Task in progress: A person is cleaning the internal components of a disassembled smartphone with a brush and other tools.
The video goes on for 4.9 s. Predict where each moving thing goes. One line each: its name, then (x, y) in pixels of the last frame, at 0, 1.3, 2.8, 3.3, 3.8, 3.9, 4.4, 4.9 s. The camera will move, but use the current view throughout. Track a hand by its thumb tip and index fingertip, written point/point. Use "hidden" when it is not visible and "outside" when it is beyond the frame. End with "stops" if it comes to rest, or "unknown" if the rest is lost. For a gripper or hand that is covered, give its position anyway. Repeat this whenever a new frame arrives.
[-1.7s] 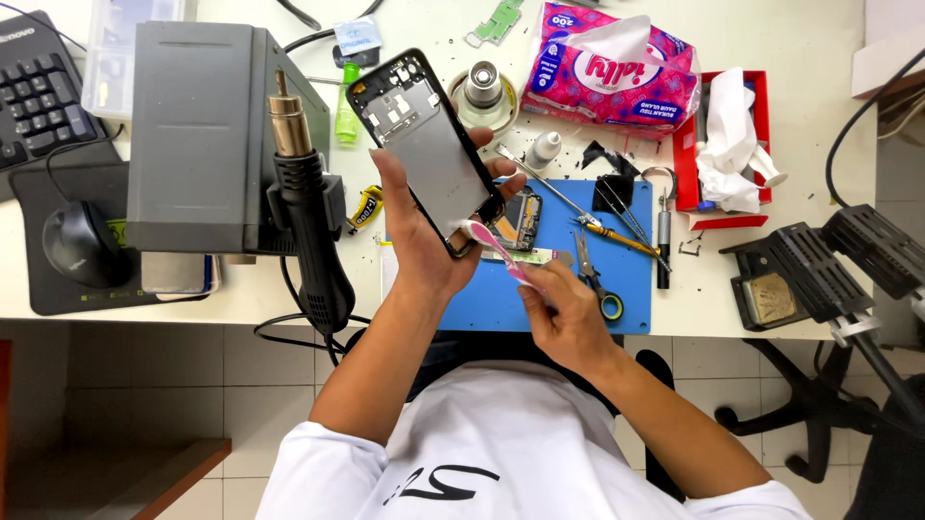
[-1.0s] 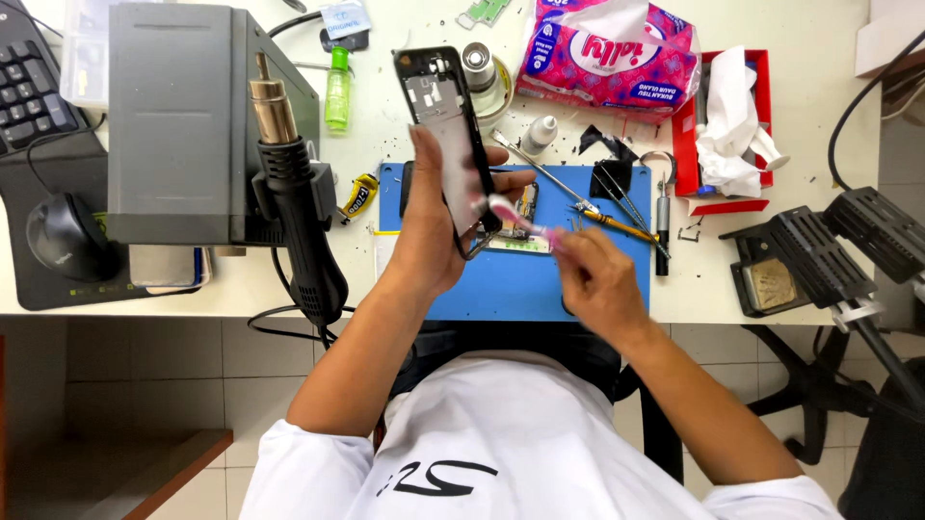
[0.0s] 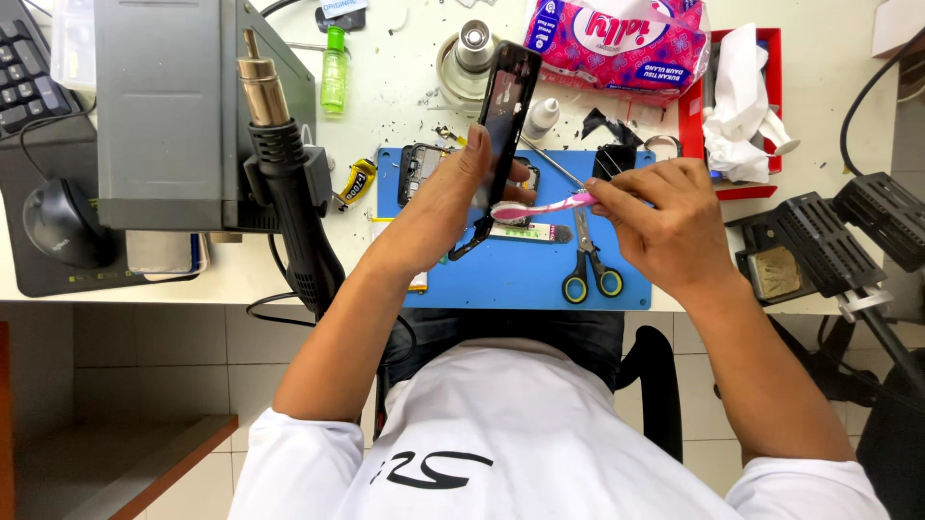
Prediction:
black smartphone frame with metal plate: (497, 144) (505, 135) (449, 122) (484, 146) (499, 184) (492, 175) (488, 192) (487, 183)
pink and white toothbrush: (575, 201) (571, 183) (531, 227) (539, 191) (558, 169) (549, 173) (582, 149) (555, 170)
left hand: (472, 130)/(533, 179) (480, 120)/(529, 176) (420, 111)/(477, 110) (470, 143)/(501, 125) (467, 149)/(535, 181) (465, 143)/(529, 175) (458, 159)/(528, 198) (458, 140)/(526, 183)
right hand: (593, 196)/(586, 185) (592, 167)/(592, 168) (535, 240)/(531, 239) (547, 203)/(540, 203) (561, 186)/(559, 188) (557, 191)/(547, 194) (588, 165)/(582, 164) (566, 183)/(558, 180)

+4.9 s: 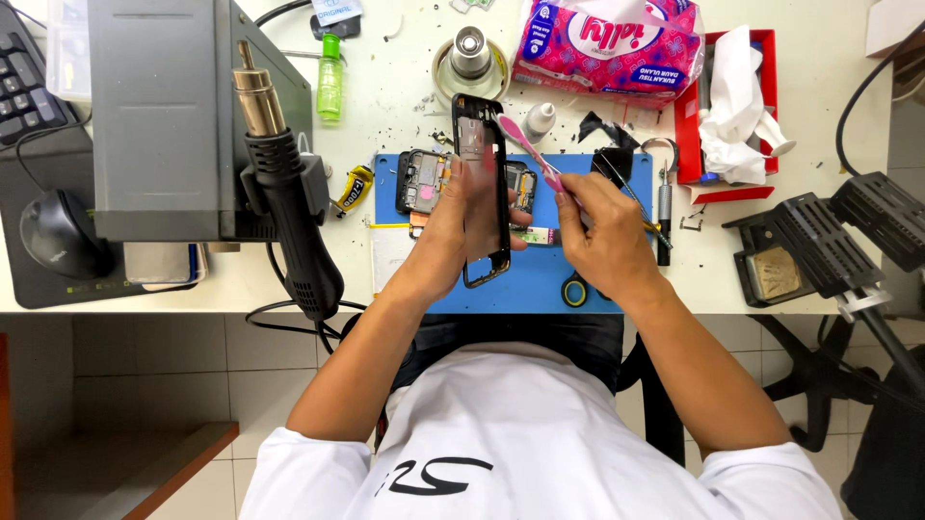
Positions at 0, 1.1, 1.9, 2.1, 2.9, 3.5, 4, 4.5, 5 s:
black smartphone frame with metal plate: (483, 191) (509, 220) (512, 206) (499, 220) (516, 194) (475, 270) (449, 188) (439, 171) (447, 175)
pink and white toothbrush: (551, 176) (575, 150) (569, 141) (583, 129) (547, 154) (432, 295) (543, 134) (532, 90) (523, 89)
left hand: (453, 149)/(522, 190) (508, 195)/(514, 171) (510, 206)/(505, 167) (488, 194)/(531, 203) (427, 156)/(507, 169) (448, 182)/(506, 203) (444, 185)/(435, 141) (431, 160)/(409, 121) (432, 158)/(423, 124)
right hand: (561, 190)/(553, 186) (527, 195)/(521, 187) (521, 181)/(518, 180) (534, 156)/(528, 165) (528, 166)/(541, 171) (454, 252)/(458, 251) (546, 153)/(549, 118) (556, 131)/(540, 86) (549, 127)/(532, 87)

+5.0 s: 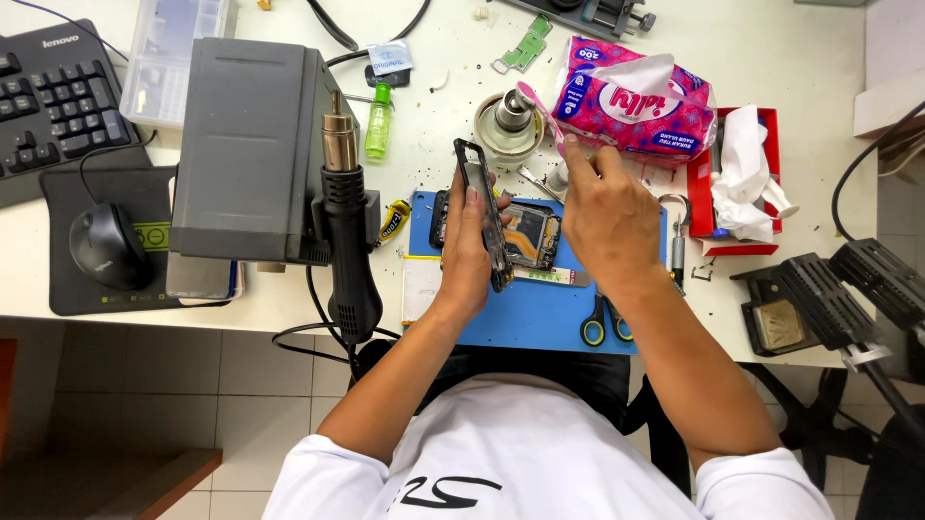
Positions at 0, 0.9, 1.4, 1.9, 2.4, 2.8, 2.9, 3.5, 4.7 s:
black smartphone frame with metal plate: (484, 212) (468, 197) (477, 203) (507, 225) (495, 215) (482, 206) (473, 207) (484, 179) (452, 178)
pink and white toothbrush: (561, 142) (536, 267) (534, 270) (542, 231) (544, 263) (537, 273) (531, 290) (531, 218) (535, 260)
left hand: (475, 197)/(464, 165) (457, 183)/(456, 153) (461, 189)/(471, 156) (494, 217)/(501, 181) (479, 194)/(491, 159) (469, 189)/(483, 160) (456, 183)/(464, 154) (456, 171)/(523, 144) (415, 189)/(475, 144)
right hand: (583, 177)/(568, 141) (545, 289)/(531, 251) (548, 302)/(534, 267) (555, 264)/(546, 225) (556, 297)/(544, 259) (549, 300)/(535, 267) (545, 317)/(530, 285) (547, 251)/(539, 213) (539, 277)/(537, 245)

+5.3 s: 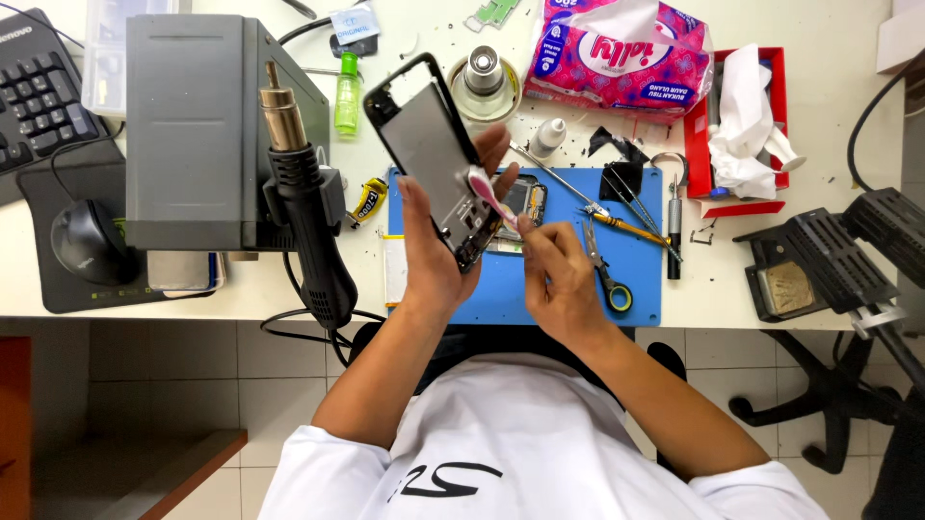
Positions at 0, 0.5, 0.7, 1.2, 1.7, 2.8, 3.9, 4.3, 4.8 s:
black smartphone frame with metal plate: (435, 160) (457, 176) (465, 172) (457, 190) (486, 207) (479, 198) (467, 178) (484, 186) (500, 201)
pink and white toothbrush: (522, 231) (536, 217) (570, 221) (558, 199) (554, 193) (592, 192) (570, 209) (556, 208) (564, 205)
left hand: (395, 180)/(479, 131) (436, 199)/(493, 149) (464, 181)/(484, 134) (425, 179)/(463, 134) (456, 187)/(510, 164) (437, 139)/(490, 154) (417, 146)/(470, 109) (436, 178)/(490, 116) (451, 204)/(515, 142)
right hand: (531, 247)/(518, 216) (550, 236)/(532, 204) (587, 236)/(563, 214) (584, 210)/(552, 192) (590, 202)/(554, 186) (609, 195)/(593, 190) (576, 220)/(564, 208) (565, 212)/(554, 201) (574, 208)/(567, 201)

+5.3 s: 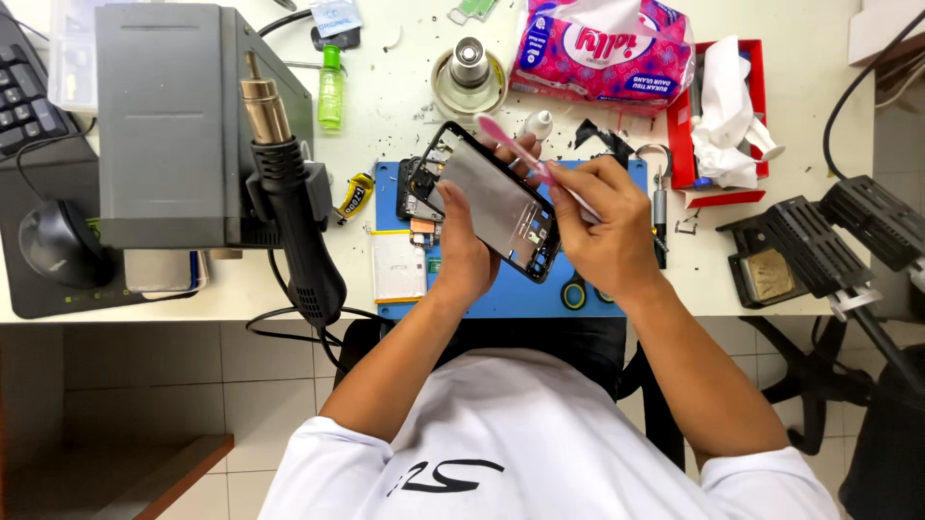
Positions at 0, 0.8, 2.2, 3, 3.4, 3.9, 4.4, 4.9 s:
black smartphone frame with metal plate: (486, 201) (543, 210) (530, 150) (530, 129) (498, 114) (496, 109) (485, 103) (488, 121)
pink and white toothbrush: (545, 173) (614, 164) (498, 233) (500, 230) (518, 234) (521, 223) (495, 226) (496, 232)
left hand: (453, 211)/(489, 182) (444, 160)/(525, 157) (436, 157)/(481, 127) (424, 157)/(475, 125) (397, 157)/(447, 113) (407, 160)/(454, 132) (397, 162)/(443, 135) (399, 166)/(438, 168)
right hand: (555, 182)/(547, 167) (607, 198)/(605, 176) (513, 252)/(494, 220) (524, 252)/(502, 223) (543, 254)/(522, 234) (546, 247)/(524, 227) (514, 245)/(490, 221) (517, 248)/(496, 224)

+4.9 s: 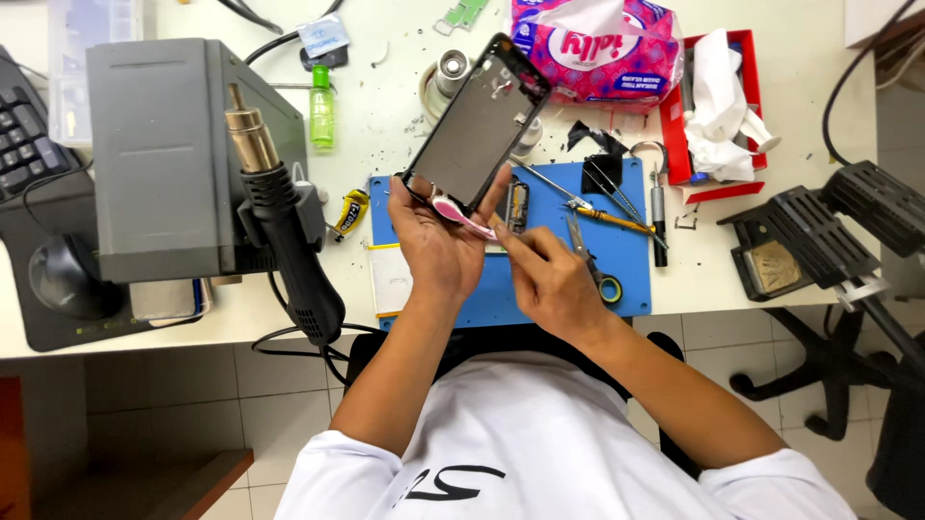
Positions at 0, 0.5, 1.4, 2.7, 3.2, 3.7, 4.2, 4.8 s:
black smartphone frame with metal plate: (477, 127) (512, 177) (452, 212) (472, 216) (437, 193) (436, 202) (435, 185) (475, 206)
pink and white toothbrush: (493, 237) (622, 101) (567, 167) (555, 186) (542, 243) (542, 242) (554, 238) (595, 233)
left hand: (392, 177)/(430, 177) (424, 183)/(489, 164) (513, 202)/(460, 128) (494, 208)/(495, 181) (486, 200)/(482, 181) (483, 210)/(481, 191) (487, 191)/(464, 124) (495, 223)/(507, 206)
right hand: (515, 252)/(492, 230) (588, 148)/(585, 135) (550, 211)/(536, 196) (567, 209)/(556, 182) (548, 264)/(537, 240) (546, 259)/(534, 233) (563, 260)/(549, 236) (594, 241)/(586, 216)

